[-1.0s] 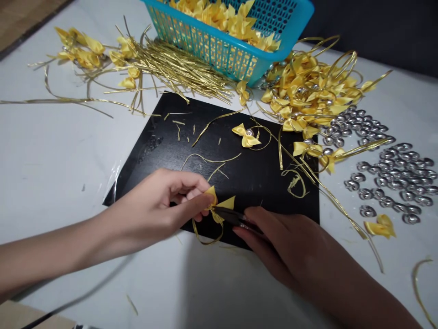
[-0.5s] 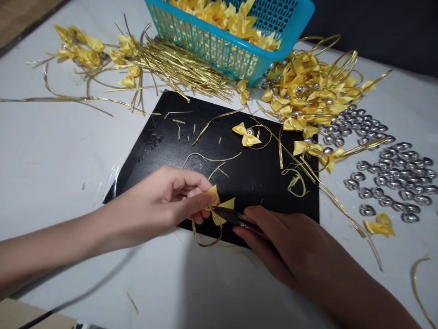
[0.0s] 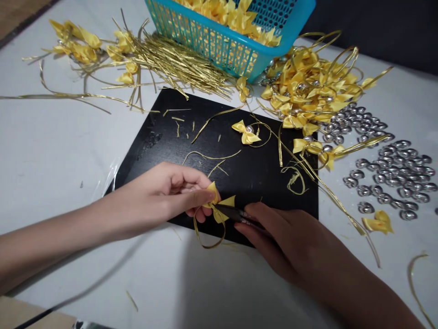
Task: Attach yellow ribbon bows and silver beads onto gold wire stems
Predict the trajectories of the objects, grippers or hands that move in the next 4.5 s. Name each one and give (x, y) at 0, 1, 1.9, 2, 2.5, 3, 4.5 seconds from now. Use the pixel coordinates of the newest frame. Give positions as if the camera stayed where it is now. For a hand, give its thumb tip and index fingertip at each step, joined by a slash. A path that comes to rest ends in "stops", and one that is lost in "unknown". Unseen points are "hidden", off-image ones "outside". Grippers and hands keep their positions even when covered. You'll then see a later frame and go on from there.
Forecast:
left hand: (221, 195)/(215, 213) (220, 203)/(222, 212) (215, 215)/(226, 207) (214, 215)/(227, 208) (215, 216)/(226, 204) (218, 214)/(221, 213) (217, 210)/(222, 195)
right hand: (241, 224)/(249, 230) (241, 227)/(250, 233) (242, 229)/(251, 235) (241, 228)/(251, 235) (244, 227)/(256, 237) (244, 226)/(257, 238) (242, 232)/(252, 238)

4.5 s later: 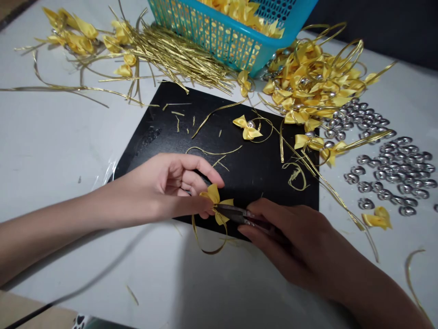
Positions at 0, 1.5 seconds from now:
left hand: (218, 205)/(223, 190) (214, 198)/(209, 186)

